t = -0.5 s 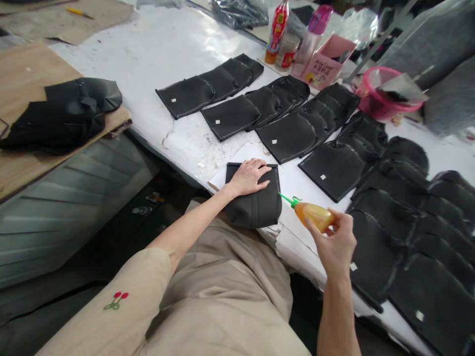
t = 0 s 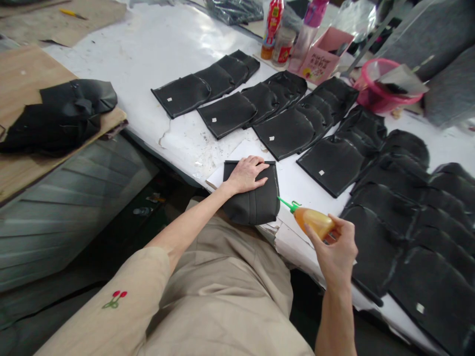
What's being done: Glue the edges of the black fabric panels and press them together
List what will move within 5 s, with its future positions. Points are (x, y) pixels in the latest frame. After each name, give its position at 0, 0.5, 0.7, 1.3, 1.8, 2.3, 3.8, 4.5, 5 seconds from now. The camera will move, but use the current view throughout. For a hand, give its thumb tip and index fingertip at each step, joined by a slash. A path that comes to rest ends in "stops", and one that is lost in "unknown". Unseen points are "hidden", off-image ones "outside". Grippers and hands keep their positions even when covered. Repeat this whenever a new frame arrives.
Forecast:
yellow glue bottle with green nozzle: (312, 222) (312, 230) (311, 231) (309, 230) (308, 239) (308, 233) (313, 245) (330, 248) (315, 234)
black fabric panel: (251, 193) (251, 193) (250, 193) (247, 190) (247, 190) (246, 189) (247, 189) (247, 185) (248, 182)
left hand: (266, 178)/(268, 167) (265, 178)/(267, 168) (264, 180)/(266, 174) (270, 217)/(271, 212) (269, 216)/(268, 213) (268, 216)/(268, 213) (268, 216)/(269, 211) (274, 207)/(273, 202) (279, 199)/(276, 195)
right hand: (305, 224)/(327, 216) (306, 233)/(327, 227) (305, 234)/(325, 226) (302, 234)/(322, 226) (302, 243)/(322, 234) (301, 238)/(321, 230) (309, 252)/(325, 240) (338, 249)/(340, 246) (321, 234)/(321, 234)

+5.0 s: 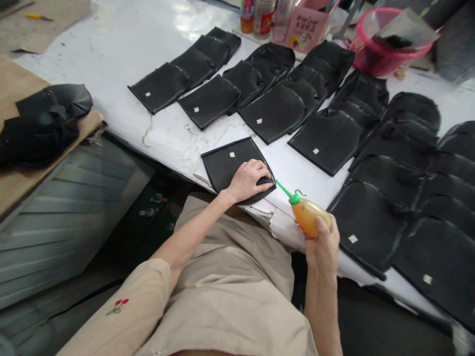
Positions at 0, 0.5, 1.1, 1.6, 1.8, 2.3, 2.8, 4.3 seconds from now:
yellow glue bottle with green nozzle: (310, 216) (308, 205) (305, 203) stops
right hand: (315, 215)/(317, 215) (311, 206)/(318, 207) (307, 205)/(316, 204) stops

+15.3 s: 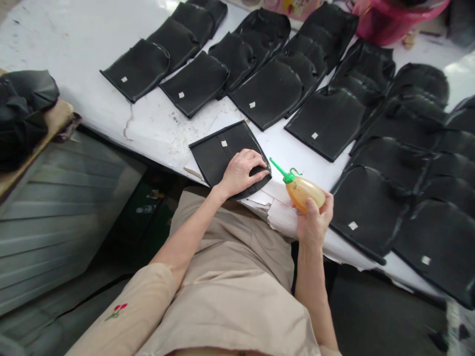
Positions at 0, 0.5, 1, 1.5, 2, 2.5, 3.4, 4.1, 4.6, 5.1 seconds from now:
yellow glue bottle with green nozzle: (304, 194) (318, 194) (311, 209) (301, 208) (300, 207) (301, 207) (300, 206) (299, 209) (298, 212) (294, 215)
right hand: (305, 197)/(316, 191) (322, 196)/(333, 194) (306, 214)/(329, 206) (290, 218)/(319, 205) (291, 217)/(317, 204) (290, 214)/(316, 203) (291, 212)/(317, 202) (291, 215)/(317, 205) (290, 218)/(314, 208) (287, 222)/(310, 211)

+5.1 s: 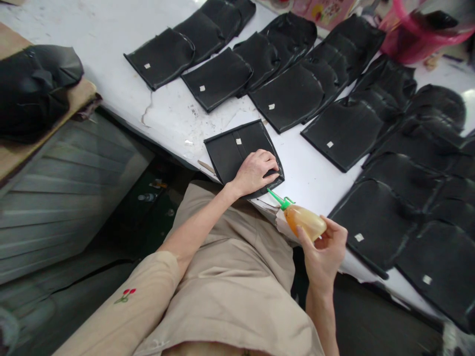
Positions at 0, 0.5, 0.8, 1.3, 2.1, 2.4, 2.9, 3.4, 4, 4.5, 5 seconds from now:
yellow glue bottle with green nozzle: (304, 221) (299, 221) (300, 220) (301, 220) (301, 221) (305, 217) (295, 219) (292, 215) (315, 227) (327, 226) (309, 221)
black fabric panel: (244, 158) (245, 157) (245, 156) (245, 156) (243, 159) (247, 155) (248, 155) (248, 155) (247, 154) (253, 157) (254, 159)
left hand: (277, 175)/(276, 172) (279, 170)/(277, 168) (275, 173)/(278, 166) (271, 177)/(277, 163) (265, 190)/(267, 168) (269, 176)/(272, 163) (267, 174)/(273, 163) (267, 173)/(272, 162) (262, 176)/(270, 165) (277, 174)/(276, 160) (279, 174)/(278, 160)
right hand: (296, 226)/(320, 218) (293, 226)/(316, 217) (293, 224)/(317, 217) (292, 226)/(316, 217) (293, 226)/(317, 218) (295, 222)/(320, 215) (288, 226)/(311, 216) (284, 221)/(308, 211) (323, 227)/(317, 219) (323, 229)/(346, 224) (298, 228)/(327, 220)

